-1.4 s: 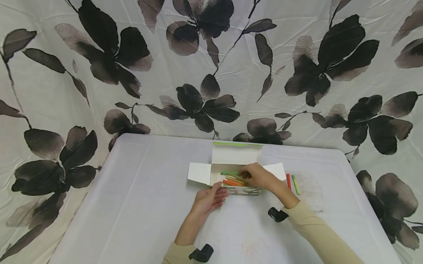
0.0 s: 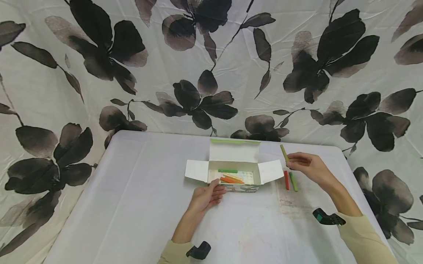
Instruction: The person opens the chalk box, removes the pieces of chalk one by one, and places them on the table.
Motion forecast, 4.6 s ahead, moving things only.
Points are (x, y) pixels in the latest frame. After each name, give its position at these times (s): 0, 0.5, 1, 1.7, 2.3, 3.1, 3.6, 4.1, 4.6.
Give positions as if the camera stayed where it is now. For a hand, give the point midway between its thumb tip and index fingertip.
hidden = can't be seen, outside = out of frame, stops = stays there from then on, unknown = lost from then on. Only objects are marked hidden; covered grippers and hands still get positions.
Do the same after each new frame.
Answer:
olive green chalk: (285, 155) (295, 167) (298, 178) stops
right hand: (280, 160) (288, 172) (293, 182) (296, 179) (287, 159) (248, 160) (233, 170) (228, 177) (227, 178)

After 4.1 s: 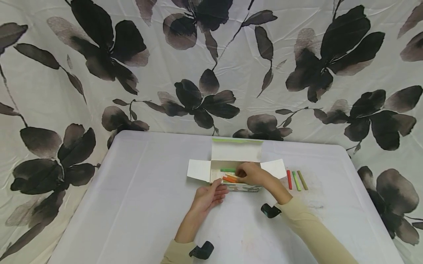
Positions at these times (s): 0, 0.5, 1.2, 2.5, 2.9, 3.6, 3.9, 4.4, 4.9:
pale yellow chalk: (233, 176) (233, 176) (242, 168) (291, 157) (301, 167) (310, 177) stops
right hand: (230, 177) (229, 178) (238, 172) (284, 160) (294, 169) (303, 181) (303, 182) (299, 168) (287, 156)

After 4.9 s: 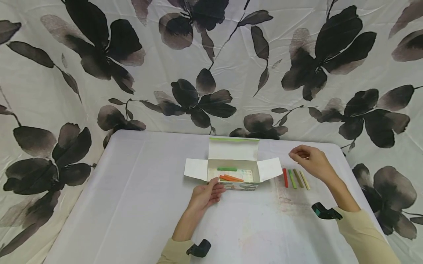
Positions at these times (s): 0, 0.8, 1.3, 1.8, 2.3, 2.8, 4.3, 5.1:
light orange chalk: (233, 178) (233, 178) (233, 178) (233, 178) (232, 176) (240, 173) (292, 158) (309, 172)
right hand: (283, 154) (248, 158) (233, 169) (227, 175) (228, 177) (232, 172) (284, 158) (301, 170)

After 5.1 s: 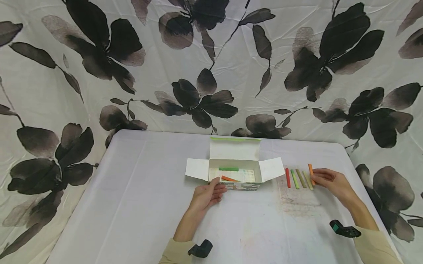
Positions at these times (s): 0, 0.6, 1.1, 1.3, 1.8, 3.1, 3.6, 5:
dark orange chalk: (230, 179) (230, 179) (230, 179) (230, 179) (230, 179) (230, 179) (229, 179) (267, 158)
right hand: (304, 172) (307, 179) (304, 167) (301, 161) (282, 152) (228, 172) (224, 178) (260, 156)

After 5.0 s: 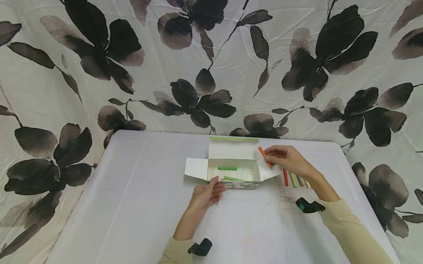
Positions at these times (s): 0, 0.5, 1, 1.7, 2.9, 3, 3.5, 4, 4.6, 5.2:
dark orange chalk: (265, 157) (284, 154) (302, 162) (314, 175) (313, 180) stops
right hand: (258, 156) (277, 153) (294, 159) (306, 173) (294, 155) (290, 152) (266, 150) (243, 161) (227, 176) (226, 177)

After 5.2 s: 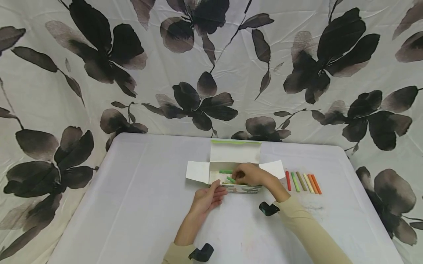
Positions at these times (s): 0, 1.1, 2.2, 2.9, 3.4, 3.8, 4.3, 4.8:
green chalk: (233, 181) (265, 161) (308, 164) (321, 179) (322, 185) stops
right hand: (227, 180) (257, 158) (300, 161) (313, 176) (313, 182) (313, 175) (301, 160) (274, 152)

